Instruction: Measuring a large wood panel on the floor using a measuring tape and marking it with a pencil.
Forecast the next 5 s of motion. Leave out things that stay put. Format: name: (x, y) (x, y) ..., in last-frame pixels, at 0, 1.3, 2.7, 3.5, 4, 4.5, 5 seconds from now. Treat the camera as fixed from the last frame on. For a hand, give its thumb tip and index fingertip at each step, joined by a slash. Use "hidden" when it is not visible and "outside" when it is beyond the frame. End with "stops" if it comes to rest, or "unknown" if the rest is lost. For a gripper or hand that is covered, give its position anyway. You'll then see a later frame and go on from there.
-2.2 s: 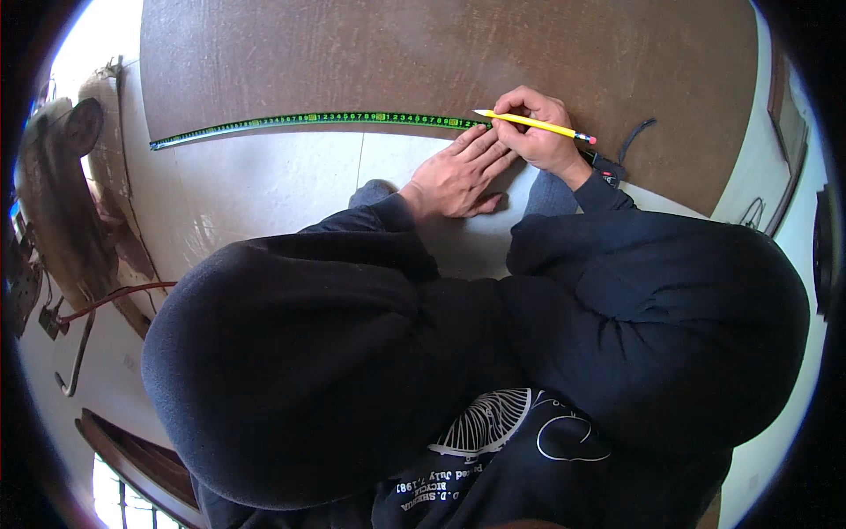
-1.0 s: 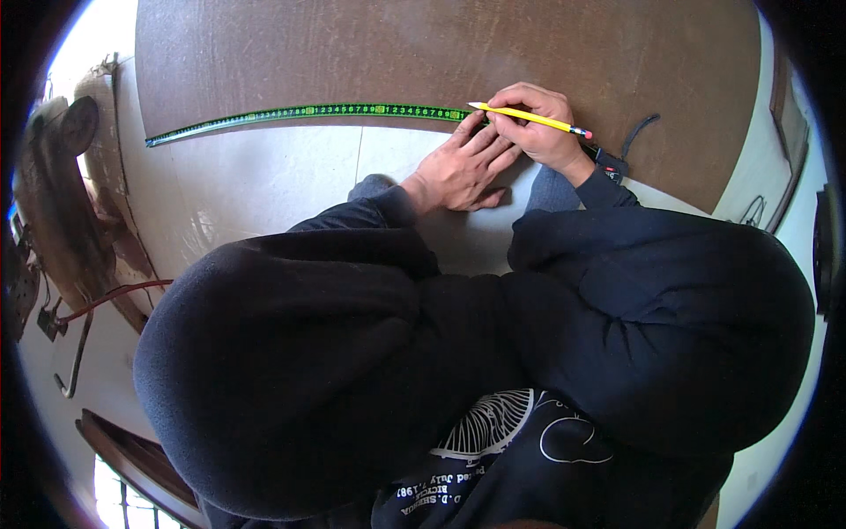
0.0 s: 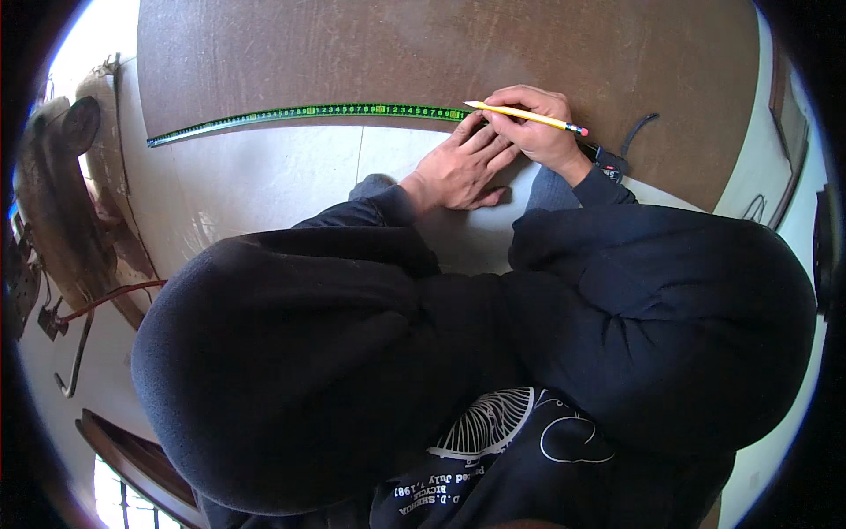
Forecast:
yellow pencil: (527, 116) (528, 124) (503, 156) stops
left hand: (504, 192)/(517, 145) (502, 191)/(514, 147) (491, 198)/(508, 164) (494, 198)/(500, 160) stops
right hand: (490, 114)/(490, 104) (489, 122)/(493, 116) (471, 142)/(482, 140) stops

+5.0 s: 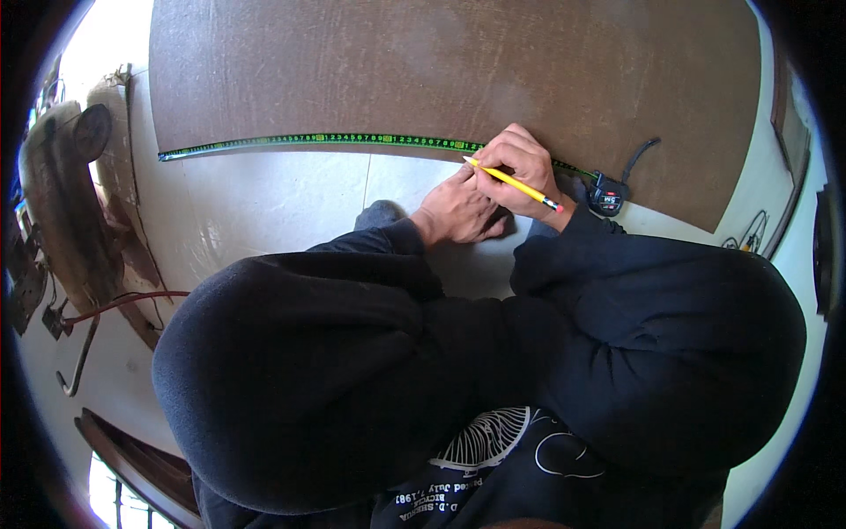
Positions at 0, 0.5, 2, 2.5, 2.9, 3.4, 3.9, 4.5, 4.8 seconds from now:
green and black tape measure: (387, 139) (386, 138) (345, 127) (354, 118) (371, 93) (381, 98) (390, 116) (384, 90) (395, 56)
yellow pencil: (513, 183) (512, 184) (610, 188) (595, 175) (592, 161) (605, 155) (611, 158) (593, 157) (582, 164)
left hand: (503, 224)/(505, 188) (503, 225)/(504, 191) (522, 185)/(546, 149) (452, 134)/(441, 123) (350, 93)/(341, 86) (356, 102)/(349, 93) (372, 124)/(363, 119) (350, 105)/(349, 86) (364, 76)/(354, 44)
right hand: (479, 166)/(491, 166) (479, 169)/(491, 171) (596, 191)/(610, 163) (599, 174)/(603, 165) (600, 161)/(604, 154) (613, 157)/(615, 148) (616, 160)/(619, 151) (600, 161)/(602, 157) (587, 174)/(589, 169)

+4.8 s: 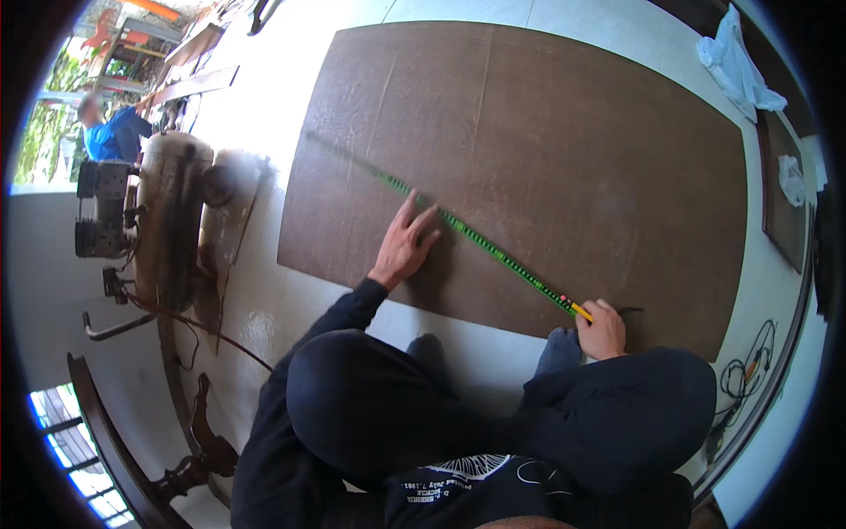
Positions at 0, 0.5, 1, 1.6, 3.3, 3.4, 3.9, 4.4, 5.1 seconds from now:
green and black tape measure: (456, 224) (478, 192) (461, 196) (513, 207) (403, 155) (408, 154) (404, 154) (420, 119) (428, 91)
yellow pencil: (579, 309) (509, 303) (484, 310) (722, 241) (431, 21) (436, 12) (447, 12) (453, 12) (455, 13)
left hand: (434, 234)/(432, 210) (477, 189)/(467, 155) (460, 206)/(458, 171) (471, 228)/(463, 220) (395, 231)/(390, 226) (396, 223)/(391, 217) (386, 216)/(380, 207) (404, 172)/(419, 135) (424, 99)/(424, 76)
right hand: (582, 317)/(585, 313) (508, 319)/(509, 317) (478, 332)/(485, 332) (736, 253)/(732, 241) (436, 7)/(436, 9) (444, 1)/(446, 1) (454, 1)/(453, 4) (461, 2)/(458, 4) (462, 3)/(460, 7)

